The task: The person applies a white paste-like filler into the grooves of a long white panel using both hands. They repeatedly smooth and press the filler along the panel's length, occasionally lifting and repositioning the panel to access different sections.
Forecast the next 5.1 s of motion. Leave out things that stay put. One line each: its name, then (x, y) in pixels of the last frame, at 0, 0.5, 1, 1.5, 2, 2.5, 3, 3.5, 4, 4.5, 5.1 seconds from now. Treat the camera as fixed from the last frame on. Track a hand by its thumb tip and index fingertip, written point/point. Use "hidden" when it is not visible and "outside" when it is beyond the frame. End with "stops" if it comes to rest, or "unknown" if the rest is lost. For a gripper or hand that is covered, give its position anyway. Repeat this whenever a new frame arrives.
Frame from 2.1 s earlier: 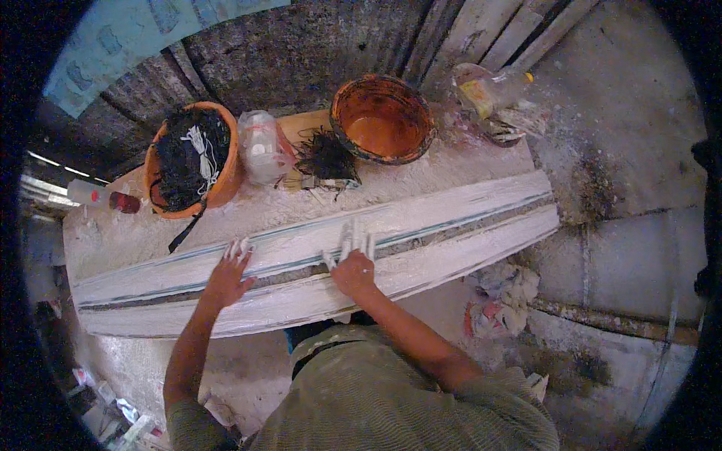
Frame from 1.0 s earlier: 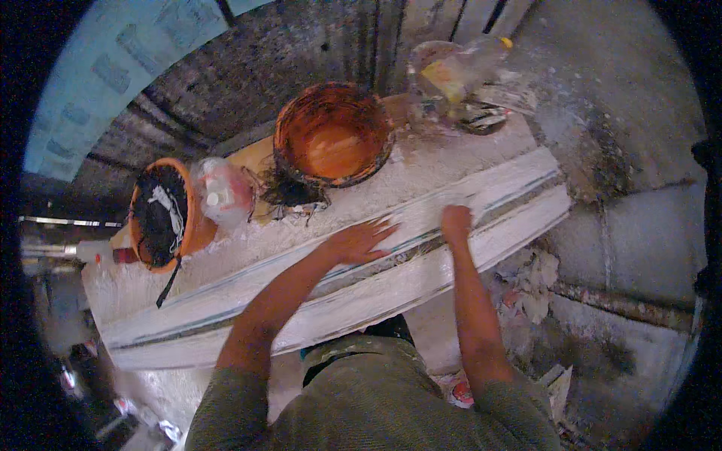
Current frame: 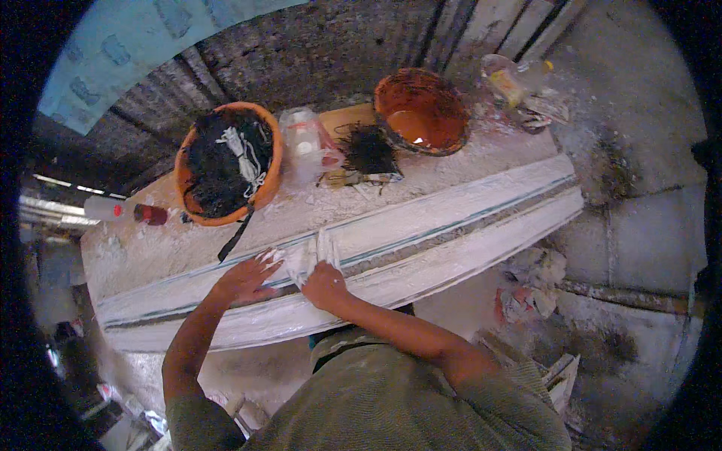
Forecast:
left hand: (279, 292)/(283, 262) (376, 259)/(386, 225) (496, 210)/(494, 188) (548, 193)/(544, 177) (484, 228)/(484, 209) (444, 238)/(444, 211) (515, 216)/(518, 198) (520, 210)/(521, 192) (486, 216)/(484, 194) (549, 190)/(546, 174) (480, 231)/(483, 210)
right hand: (308, 285)/(321, 282) (453, 198)/(460, 204) (530, 189)/(531, 191) (542, 174)/(541, 176) (518, 199)/(519, 199) (487, 214)/(490, 214) (517, 207)/(520, 203) (523, 199)/(525, 188) (502, 199)/(509, 193) (545, 181)/(544, 180) (498, 213)/(503, 211)

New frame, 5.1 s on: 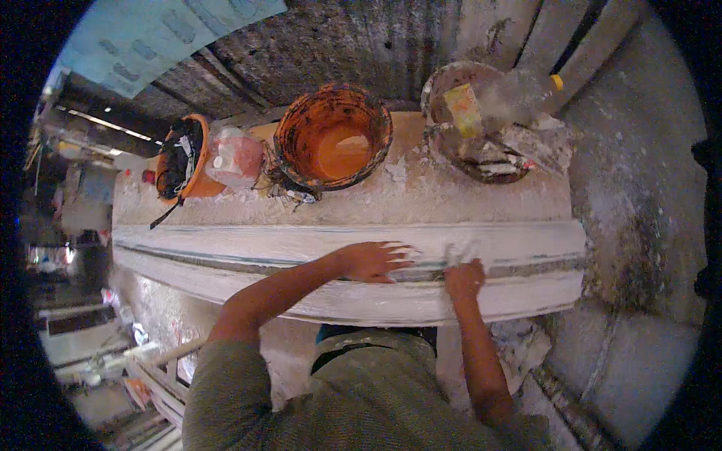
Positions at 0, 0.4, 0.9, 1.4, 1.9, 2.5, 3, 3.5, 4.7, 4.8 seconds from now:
left hand: (394, 283)/(413, 262) (277, 273)/(290, 249) (291, 269)/(309, 260) (416, 267)/(437, 259) (550, 260)/(560, 248) (414, 265)/(417, 239) (381, 276)/(367, 253) (293, 300)/(278, 282) (188, 287)/(188, 271) (185, 286)/(187, 270)
right hand: (447, 270)/(460, 268) (314, 273)/(340, 258) (373, 286)/(386, 289) (486, 254)/(488, 262) (569, 251)/(570, 254) (460, 270)/(468, 264) (546, 226)/(551, 225) (405, 239)/(411, 222) (222, 293)/(228, 281) (210, 293)/(219, 284)

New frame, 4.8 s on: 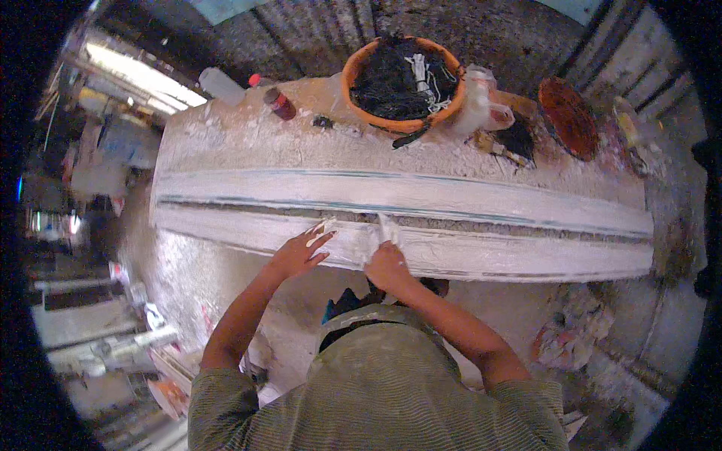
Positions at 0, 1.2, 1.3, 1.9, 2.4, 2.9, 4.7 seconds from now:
left hand: (327, 257)/(332, 234) (495, 278)/(510, 254) (523, 279)/(535, 256) (476, 291)/(496, 275) (295, 268)/(313, 251) (322, 259)/(342, 239) (601, 274)/(604, 256)
right hand: (369, 266)/(380, 253) (525, 258)/(526, 262) (546, 262)/(546, 264) (517, 254)/(522, 264) (363, 258)/(373, 264) (376, 243)/(388, 251) (609, 261)/(607, 261)

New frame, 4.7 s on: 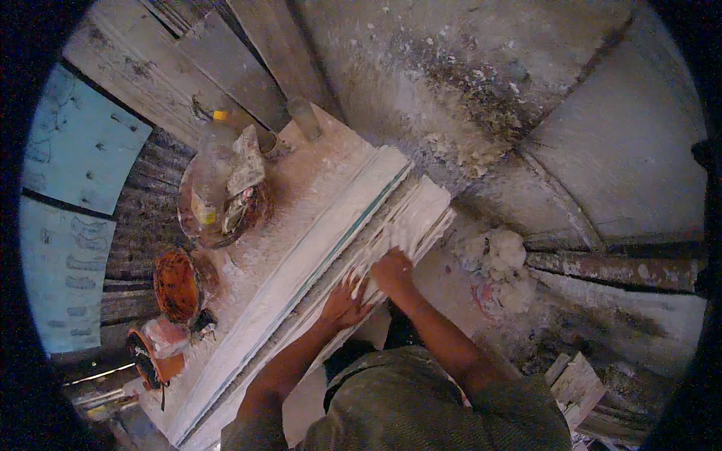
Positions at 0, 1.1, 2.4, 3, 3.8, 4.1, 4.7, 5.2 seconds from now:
left hand: (373, 305)/(365, 278) (297, 393)/(297, 372) (341, 360)/(342, 336) (255, 427)/(252, 413) (283, 403)/(280, 382) (276, 409)/(275, 390) (236, 429)/(233, 415) (248, 428)/(248, 417)
right hand: (383, 268)/(387, 264) (325, 349)/(335, 345) (402, 259)/(406, 254) (274, 402)/(287, 396) (286, 383)/(291, 367) (276, 393)/(281, 378) (269, 384)/(279, 382) (267, 408)/(276, 397)

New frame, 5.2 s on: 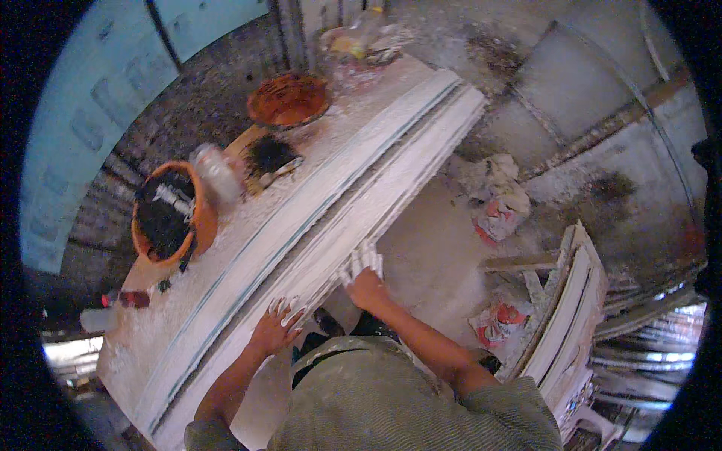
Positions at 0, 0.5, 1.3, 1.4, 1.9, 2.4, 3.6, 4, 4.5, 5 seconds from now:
left hand: (302, 331)/(304, 309) (363, 254)/(362, 233) (443, 163)/(439, 150) (450, 154)/(446, 142) (464, 142)/(457, 131) (439, 170)/(420, 161) (385, 228)/(363, 231) (395, 198)/(371, 198) (403, 233)/(380, 243) unknown
right hand: (345, 273)/(358, 255) (376, 219)/(385, 218) (447, 147)/(447, 148) (454, 138)/(453, 140) (472, 123)/(475, 124) (455, 136)/(456, 135) (427, 140)/(432, 141) (459, 99)/(463, 104) (420, 111)/(422, 113) (434, 94)/(437, 97)

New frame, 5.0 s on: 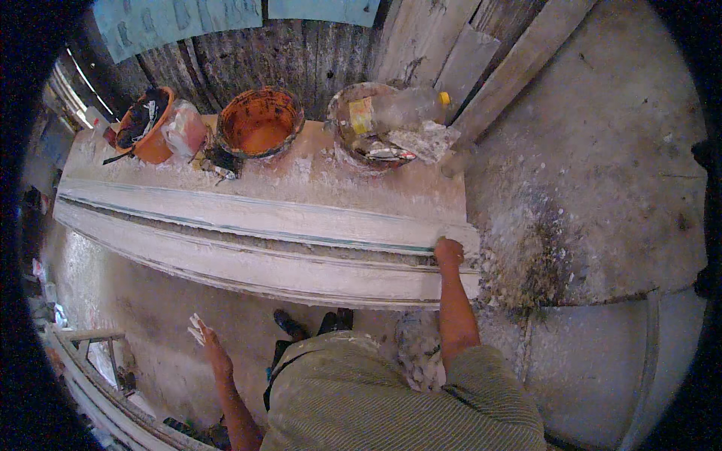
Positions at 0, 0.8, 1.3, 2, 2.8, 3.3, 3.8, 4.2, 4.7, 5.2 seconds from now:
right hand: (438, 242)/(441, 247) (389, 255)/(397, 256) (450, 234)/(453, 237) (259, 258)/(286, 253) (267, 245)/(287, 246) (288, 244)/(303, 247) (230, 242)/(254, 226) (303, 245)/(314, 245) (442, 237)/(445, 241) (416, 222)/(419, 219)

